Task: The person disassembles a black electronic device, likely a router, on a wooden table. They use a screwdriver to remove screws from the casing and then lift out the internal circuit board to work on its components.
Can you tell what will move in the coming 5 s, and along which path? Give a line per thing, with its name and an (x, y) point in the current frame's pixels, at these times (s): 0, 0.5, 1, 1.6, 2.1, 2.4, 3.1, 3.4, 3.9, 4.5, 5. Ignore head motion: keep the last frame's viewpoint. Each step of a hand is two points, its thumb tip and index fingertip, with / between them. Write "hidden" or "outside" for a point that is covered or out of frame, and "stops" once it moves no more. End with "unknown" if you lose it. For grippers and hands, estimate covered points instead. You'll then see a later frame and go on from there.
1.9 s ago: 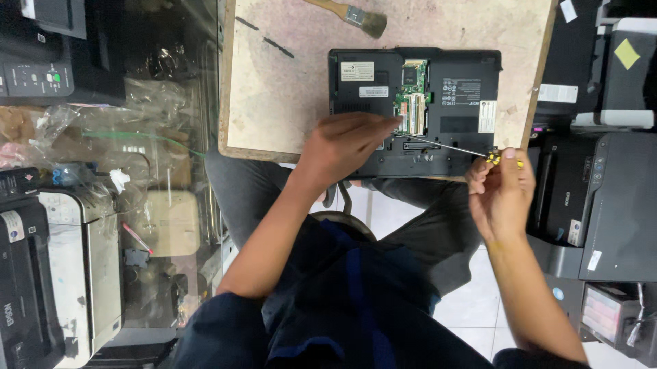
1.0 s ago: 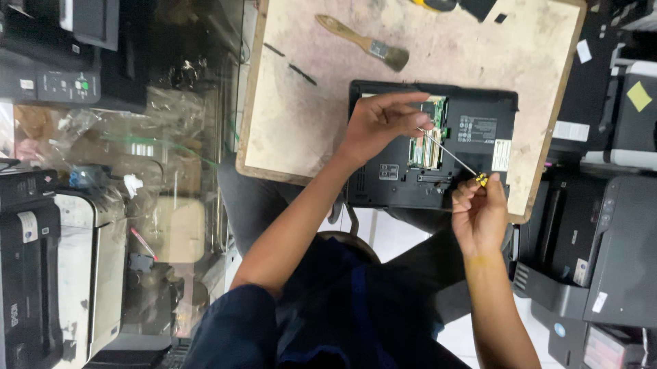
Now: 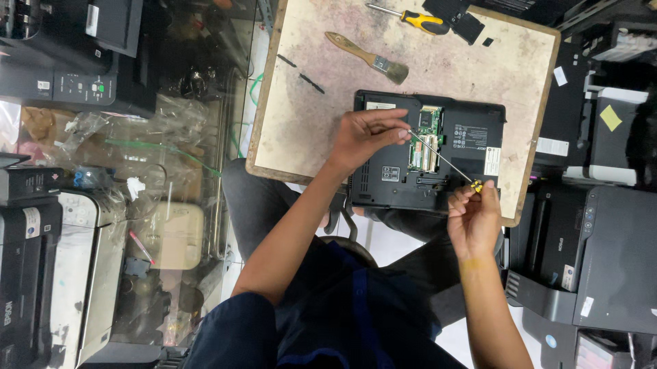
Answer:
long screwdriver with yellow and black handle: (458, 171) (466, 173) (472, 181) (471, 172) (465, 166) (462, 158) (477, 167) (469, 180) (417, 200) (435, 209) (416, 218)
left hand: (405, 134)/(406, 112) (402, 138)/(402, 115) (398, 146)/(401, 127) (391, 145)/(393, 122) (384, 139)/(386, 117) (381, 134)/(380, 110) (380, 136)/(385, 118) (377, 152)/(381, 131) (357, 171)/(356, 154) (378, 167)/(379, 161) (363, 163)/(368, 161)
right hand: (492, 181)/(482, 194) (508, 183)/(495, 191) (506, 190)/(499, 190) (511, 181)/(504, 192) (505, 172)/(498, 181) (503, 163)/(496, 170) (521, 173)/(523, 177) (504, 188)/(508, 190) (450, 206)/(445, 210) (469, 223)/(463, 227) (441, 239)/(439, 233)

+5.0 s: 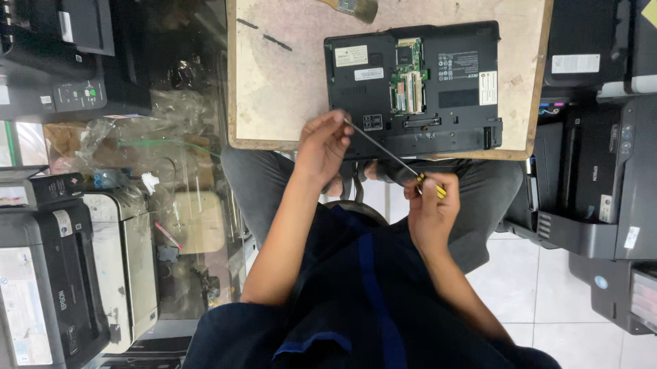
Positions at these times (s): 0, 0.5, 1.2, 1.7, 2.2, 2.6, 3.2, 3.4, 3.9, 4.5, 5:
long screwdriver with yellow and black handle: (402, 164) (449, 101) (428, 115) (429, 115) (467, 113) (497, 108) (499, 113) (497, 113) (589, 117) (565, 144) (560, 148)
black laptop base with green motherboard: (414, 92) (413, 94) (393, 96) stops
left hand: (339, 116)/(344, 113) (386, 60)/(385, 55) (366, 73)/(368, 70) (358, 78)/(364, 70) (386, 84)/(392, 75) (399, 88)/(402, 79) (402, 102)/(406, 97) (400, 98)/(405, 91) (459, 124)/(464, 116) (458, 111)/(462, 108) (457, 107)/(461, 107)
right hand: (430, 181)/(429, 176) (467, 120)/(473, 117) (446, 128)/(451, 131) (448, 132)/(444, 122) (496, 124)/(496, 126) (530, 116)/(528, 115) (543, 109)/(542, 130) (536, 113)/(534, 129) (649, 113)/(630, 111) (577, 143)/(583, 142) (574, 149)/(579, 146)

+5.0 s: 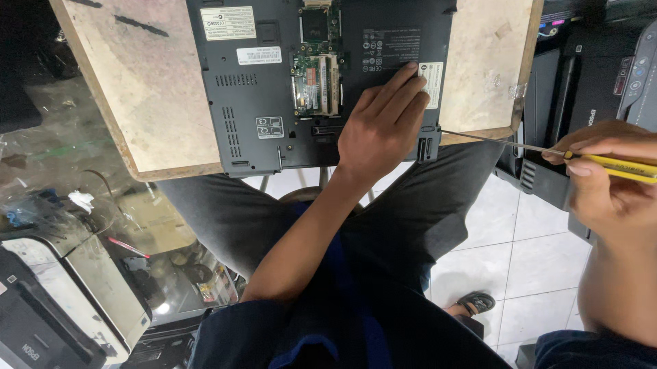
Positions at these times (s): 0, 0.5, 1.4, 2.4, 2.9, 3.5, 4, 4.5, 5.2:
long screwdriver with yellow and black handle: (556, 153) (531, 177) (566, 82) (503, 98) (481, 155) (459, 162) (461, 168) (476, 154) (466, 164)
black laptop base with green motherboard: (324, 76) (324, 76) (324, 76) (324, 76) (353, 72) (359, 74) (363, 70) (365, 78) (362, 81)
left hand: (420, 98)/(425, 98) (424, 100)/(427, 96) outside (415, 126)/(448, 92) (431, 145)/(455, 131) (442, 150)/(468, 147) (474, 165)/(472, 159) (479, 179)/(477, 173) (471, 178)/(475, 174)
right hand: (575, 158)/(582, 150) (535, 185)/(552, 177) (563, 70)/(577, 84) (508, 114)/(516, 112) (488, 162)/(489, 163) (466, 167)/(469, 167) (468, 172)/(467, 169) (488, 157)/(479, 152) (480, 165)/(470, 161)

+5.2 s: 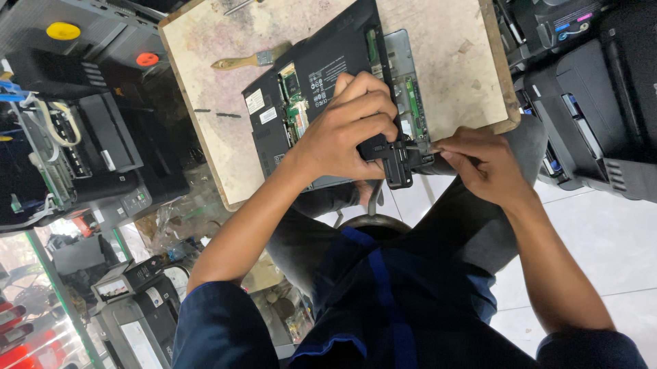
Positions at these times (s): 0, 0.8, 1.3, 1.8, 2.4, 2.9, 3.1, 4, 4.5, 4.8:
long screwdriver with yellow and black handle: (433, 150) (438, 151) (461, 130) (462, 127) (470, 126) (468, 121) (470, 120) (432, 173) (459, 179) (431, 112)
black laptop base with green motherboard: (320, 105) (319, 107) (326, 106) (334, 114) (339, 112) (331, 110) (330, 110) (272, 114) (279, 109) (272, 73)
left hand: (395, 146)/(393, 141) (404, 141)/(393, 139) (413, 140)/(401, 138) (405, 138)/(420, 130) (364, 139)/(370, 133) (329, 133)/(349, 112) (337, 130)/(351, 115) (292, 145)/(301, 147) (262, 147)/(266, 148) (296, 150)/(280, 136)
right hand: (446, 148)/(436, 146) (450, 144)/(446, 141) (422, 149)/(416, 143) (429, 138)/(428, 135) (436, 127)/(435, 129) (426, 124)/(425, 122) (427, 125)/(425, 122) (395, 200)/(389, 148) (414, 191)/(395, 156) (350, 133)/(352, 101)

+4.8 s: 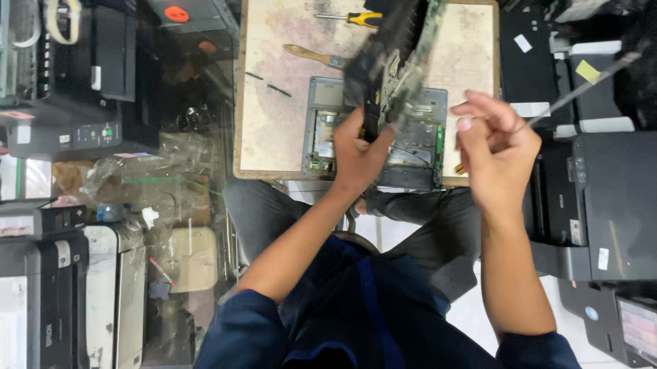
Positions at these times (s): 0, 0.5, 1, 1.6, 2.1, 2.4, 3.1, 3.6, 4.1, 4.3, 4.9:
long screwdriver with yellow and black handle: (536, 119) (531, 100) (510, 97) (509, 116) (507, 139) (506, 159) (622, 287) (605, 295) (580, 270) (560, 256) (561, 190)
black laptop base with green motherboard: (395, 64) (435, 129) (425, 144) (404, 159) (393, 153) (419, 131) (413, 150) (398, 133) (425, 142) (444, 90) (444, 178)
left hand: (390, 125)/(387, 108) (413, 172)/(406, 150) (402, 179)/(393, 159) (391, 190)/(383, 173) (384, 194)/(377, 178) (389, 201)/(392, 161) (401, 196)/(421, 192) (407, 194)/(412, 202) (355, 166)/(398, 164) (363, 186)/(357, 183) (399, 226)/(392, 202)
right hand: (464, 119)/(469, 100) (495, 110)/(501, 111) (485, 115)/(494, 139) (451, 121)/(443, 109) (432, 130)/(436, 110) (434, 148)/(446, 118) (586, 282)/(570, 259) (538, 281)/(537, 269) (520, 250)/(534, 221) (502, 218)/(525, 188) (541, 168)/(569, 141)

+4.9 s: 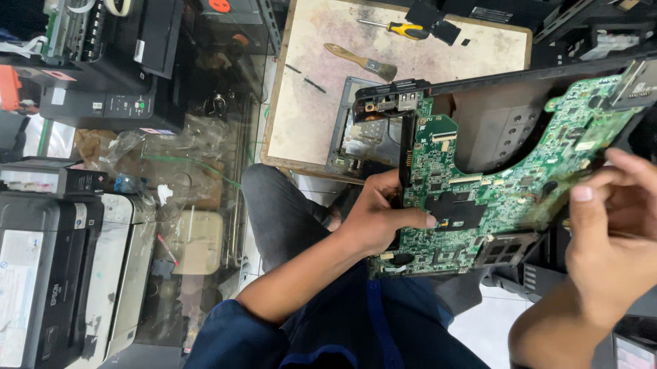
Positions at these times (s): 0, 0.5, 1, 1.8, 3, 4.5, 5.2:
long screwdriver with yellow and black handle: (601, 202) (599, 168) (574, 152) (440, 71) (421, 182) (385, 138) (356, 129)
black laptop base with green motherboard: (493, 176) (475, 184) (450, 181) (414, 136) (367, 112) stops
left hand: (436, 222)/(431, 198) (427, 220)/(423, 195) (420, 204)/(418, 173) (414, 187)/(413, 185) (369, 191)/(377, 190) (349, 165)/(342, 150) (358, 142)/(349, 142)
right hand: (582, 180)/(612, 157) (544, 166)/(565, 199) (518, 153)/(532, 181) (424, 106)/(438, 106) (452, 184)/(446, 181) (384, 144)/(392, 131) (350, 142)/(352, 128)

